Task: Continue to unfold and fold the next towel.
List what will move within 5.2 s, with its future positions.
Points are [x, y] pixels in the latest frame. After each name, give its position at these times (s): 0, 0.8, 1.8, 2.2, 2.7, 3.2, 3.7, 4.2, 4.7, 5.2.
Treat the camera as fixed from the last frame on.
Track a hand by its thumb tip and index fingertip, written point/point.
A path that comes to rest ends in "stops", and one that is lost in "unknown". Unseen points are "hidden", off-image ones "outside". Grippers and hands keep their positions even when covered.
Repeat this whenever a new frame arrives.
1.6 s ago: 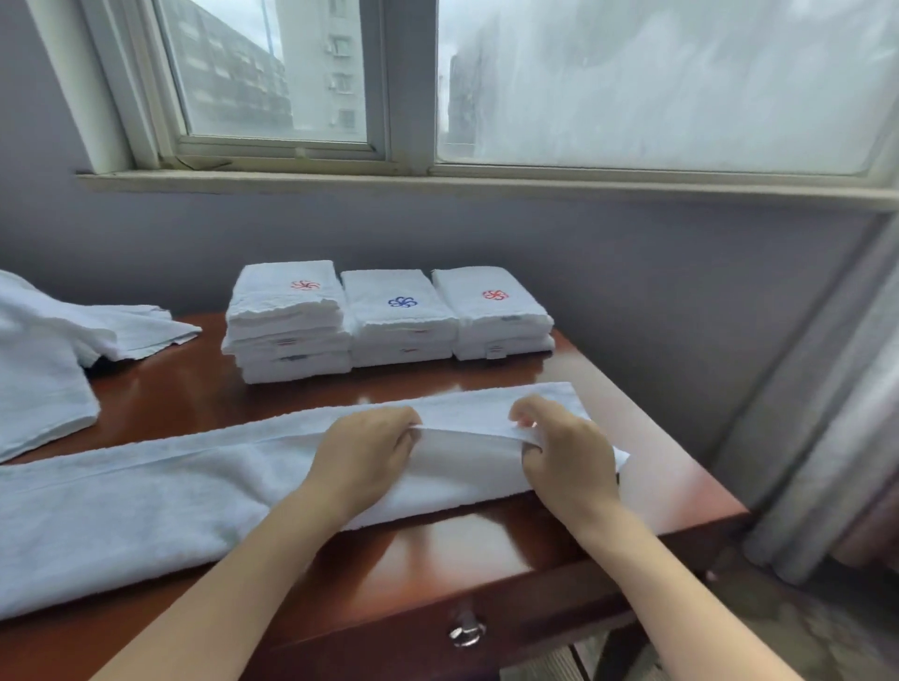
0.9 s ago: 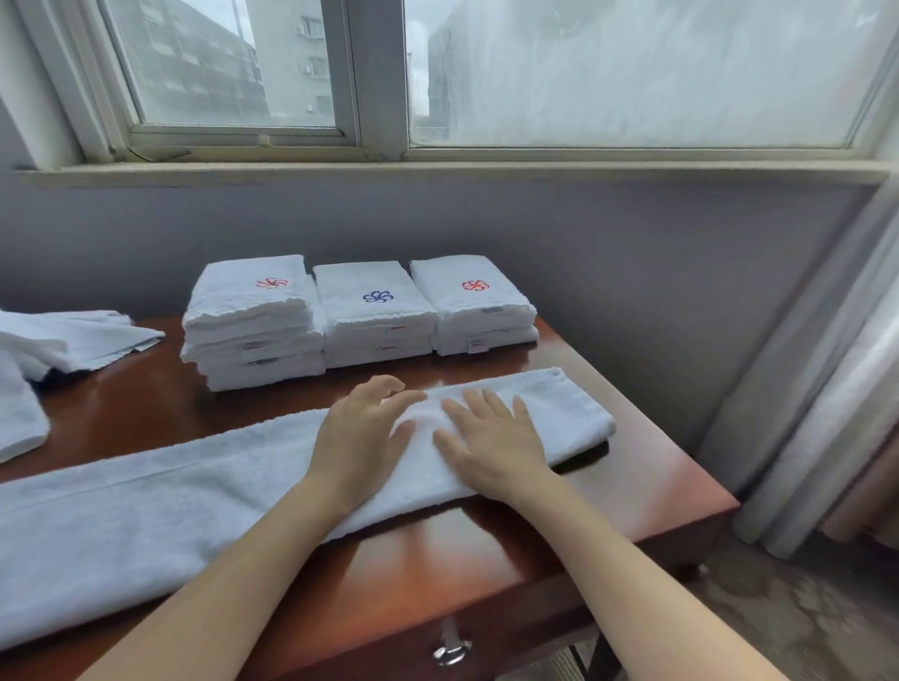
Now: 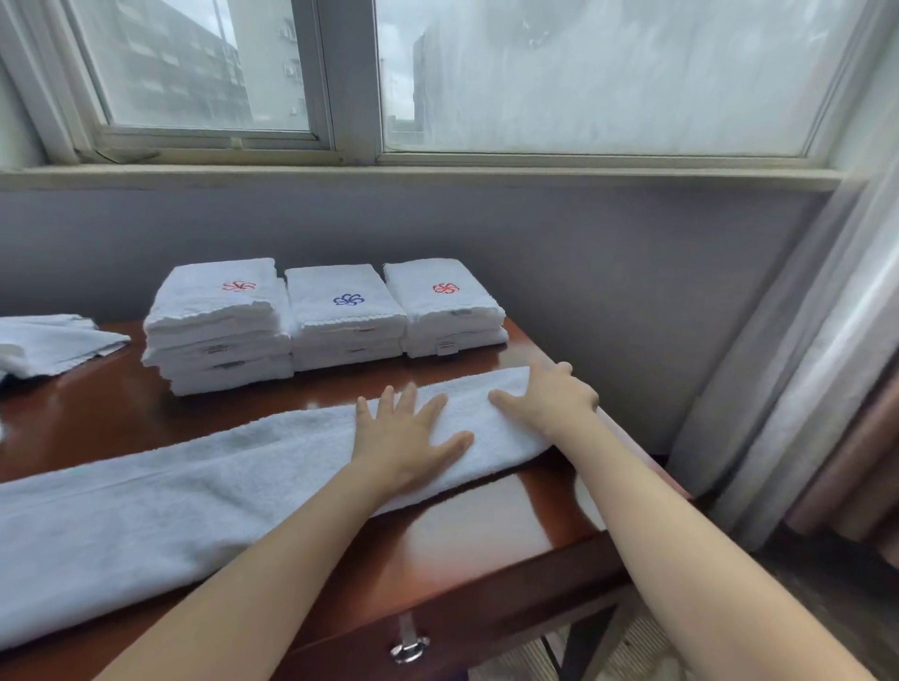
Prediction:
white towel with red flower logo: [288, 475] [191, 515] [73, 534] [140, 513] [222, 477] [210, 476] [210, 476] [219, 467] [197, 477] [241, 463]
left hand: [465, 435]/[441, 394] [247, 310]/[325, 320] [256, 454]/[272, 413] [308, 446]/[305, 410] [364, 430]/[352, 393] [214, 468]/[207, 428] [15, 500]/outside outside outside [131, 308]/[182, 319]
right hand: [495, 389]/[535, 380] [294, 362]/[346, 283] [288, 448]/[299, 409] [333, 432]/[341, 396] [385, 415]/[398, 378] [246, 459]/[256, 416] [96, 504]/[123, 450] [99, 505]/[126, 451] [89, 494]/[91, 440] [223, 387]/[212, 367]

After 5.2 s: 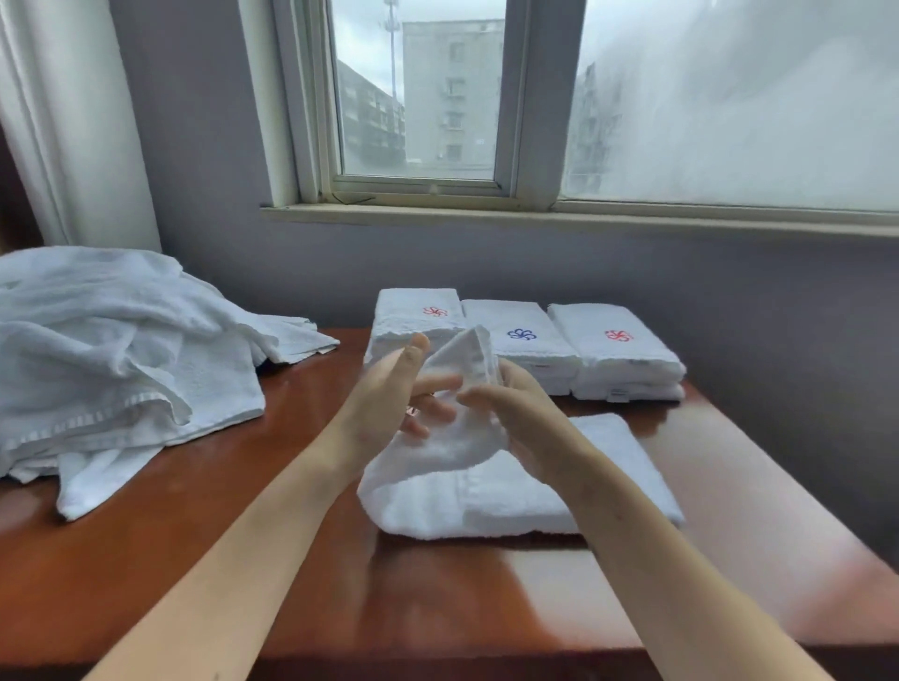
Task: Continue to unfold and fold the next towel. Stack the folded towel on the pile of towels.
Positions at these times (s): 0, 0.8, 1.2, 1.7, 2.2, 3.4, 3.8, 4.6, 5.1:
white towel with red flower logo: [492, 470] [561, 469] [559, 471] [539, 480] [489, 488] [509, 443] [548, 320] [516, 311] [512, 311]
left hand: [422, 328]/[445, 340] [602, 463]/[558, 413] [612, 477]/[556, 412] [569, 487]/[561, 435] [449, 476]/[434, 420] [425, 501]/[450, 395] [468, 363]/[500, 279] [469, 318]/[490, 280] [488, 320]/[488, 323]
right hand: [463, 400]/[448, 381] [637, 445]/[647, 383] [610, 426]/[594, 411] [621, 453]/[608, 455] [554, 527]/[548, 460] [592, 512]/[570, 402] [628, 390]/[613, 291] [568, 326]/[548, 294] [557, 317]/[545, 301]

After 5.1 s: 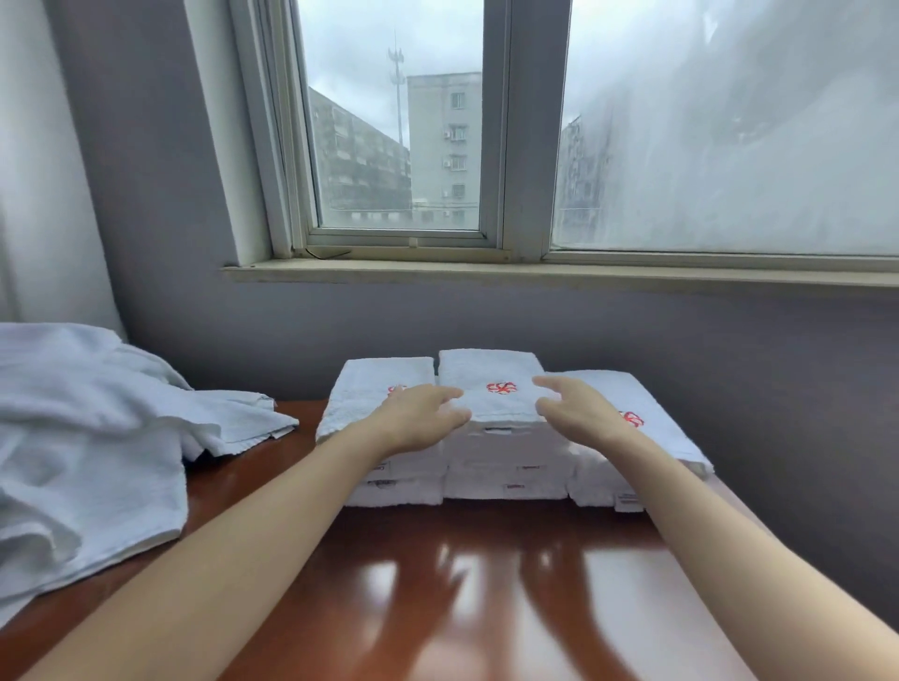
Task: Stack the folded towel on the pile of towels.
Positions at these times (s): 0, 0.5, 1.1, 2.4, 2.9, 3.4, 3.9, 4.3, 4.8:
white towel with red flower logo: [63, 414] [63, 414] [63, 414] [143, 528] [303, 598] [341, 583] [354, 667] [379, 664] [401, 678]
left hand: [461, 410]/[462, 410] [214, 516]/[234, 470] outside outside/[36, 475] [340, 566]/[358, 565] [441, 628]/[451, 584] [526, 643]/[479, 623] [615, 605]/[597, 582] [585, 478]/[584, 494]
right hand: [547, 403]/[533, 379] [308, 481]/[276, 444] outside [138, 497]/[122, 491] [474, 570]/[477, 582] [496, 662]/[506, 615] outside/[567, 641] [757, 680]/outside [722, 649]/[724, 613]

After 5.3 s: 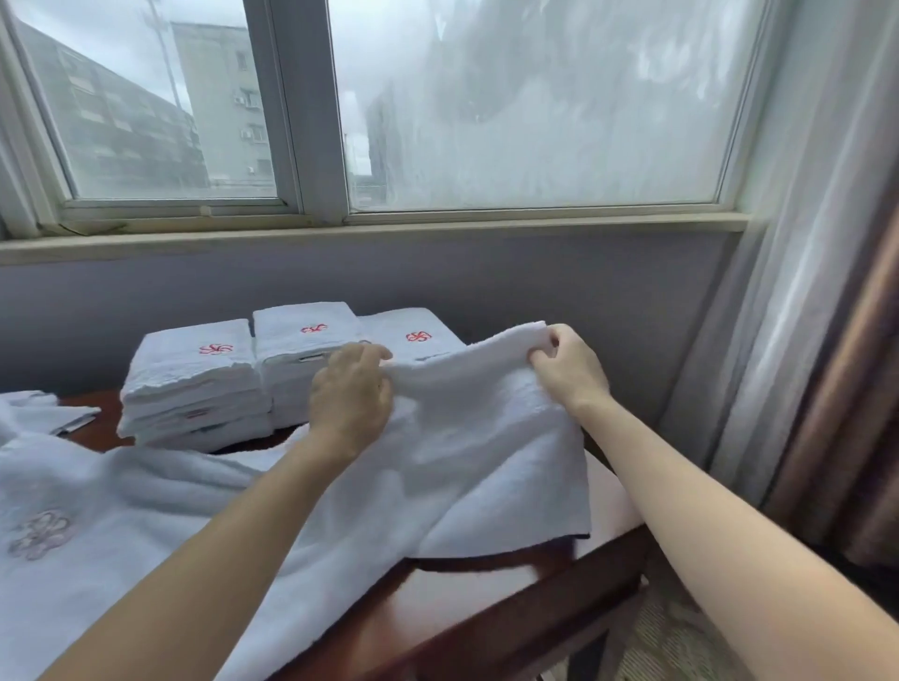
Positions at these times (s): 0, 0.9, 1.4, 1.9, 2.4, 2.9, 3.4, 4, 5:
white towel with red flower logo: [295, 520] [313, 545] [313, 545] [313, 545] [336, 571] [303, 552] [261, 518] [281, 574] [350, 547]
left hand: [382, 377]/[383, 358] [430, 441]/[423, 430] [338, 440]/[344, 419] [204, 526]/[166, 490] [166, 507]/[150, 541] [155, 509]/[143, 486] [86, 440]/[59, 422] [119, 548]/[76, 586] [220, 493]/[218, 504]
right hand: [540, 351]/[538, 340] [466, 472]/[457, 425] [376, 458]/[362, 420] [258, 514]/[258, 468] [244, 501]/[240, 492] [239, 415]/[232, 417] [227, 371]/[221, 369] [186, 538]/[194, 535] [335, 482]/[326, 461]

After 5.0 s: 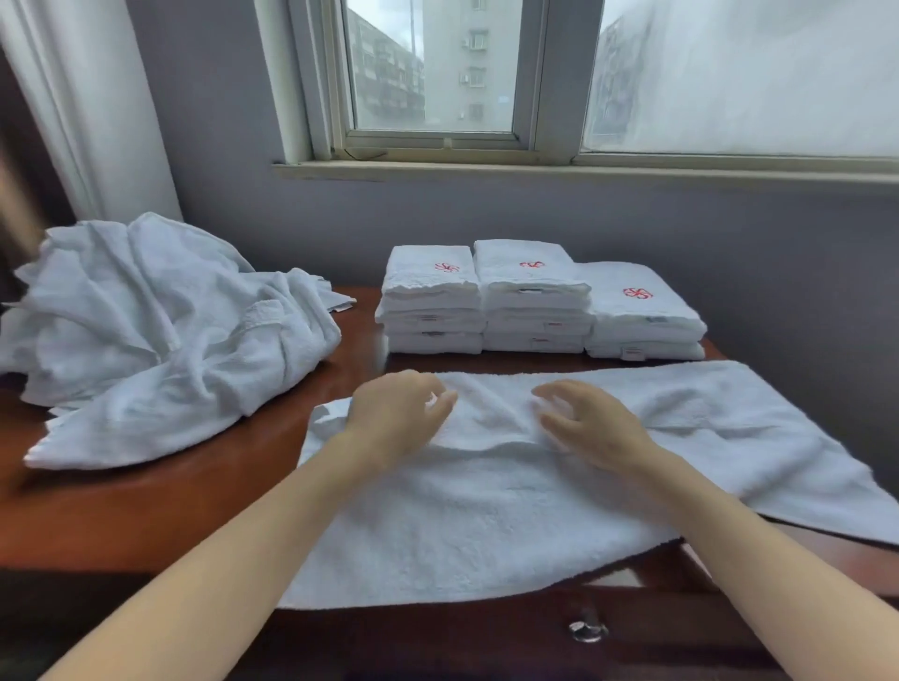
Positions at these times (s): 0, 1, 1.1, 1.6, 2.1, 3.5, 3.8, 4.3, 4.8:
white towel with red flower logo: [562, 470] [508, 459] [510, 461] [508, 470] [508, 470] [533, 474] stops
left hand: [449, 385]/[442, 395] [308, 363]/[312, 361] [301, 372]/[307, 369] [393, 416]/[394, 385] [345, 421]/[352, 386] [639, 414]/[606, 431] [648, 414]/[635, 424] [643, 432]/[650, 405] [460, 426]/[459, 393]
right hand: [539, 409]/[532, 389] [336, 400]/[342, 407] [356, 394]/[356, 399] [428, 398]/[411, 394] [386, 416]/[386, 389] [709, 422]/[691, 430] [715, 426]/[689, 408] [699, 434]/[684, 400] [493, 430]/[481, 401]

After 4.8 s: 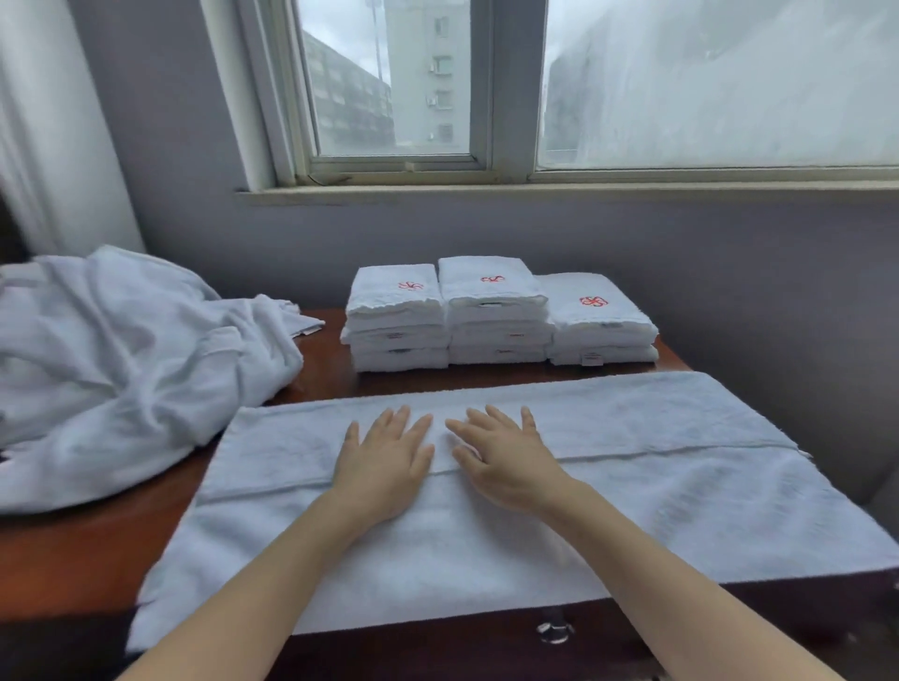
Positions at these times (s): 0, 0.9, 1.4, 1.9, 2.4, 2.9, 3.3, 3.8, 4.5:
white towel with red flower logo: [499, 491] [499, 491] [521, 452] [502, 431] [491, 442] [430, 473] [408, 473] [443, 475] [470, 462]
left hand: [426, 440]/[425, 407] [245, 659]/[296, 553] [244, 457]/[239, 486] [269, 405]/[287, 397] [348, 433]/[349, 403] [229, 471]/[243, 432] [335, 458]/[350, 418] [544, 496]/[577, 474] [624, 408]/[594, 419]
right hand: [457, 442]/[446, 414] [358, 644]/[321, 565] [404, 439]/[398, 439] [392, 395]/[389, 401] [386, 406]/[381, 410] [277, 437]/[275, 445] [415, 454]/[394, 423] [633, 513]/[601, 476] [710, 419]/[718, 421]

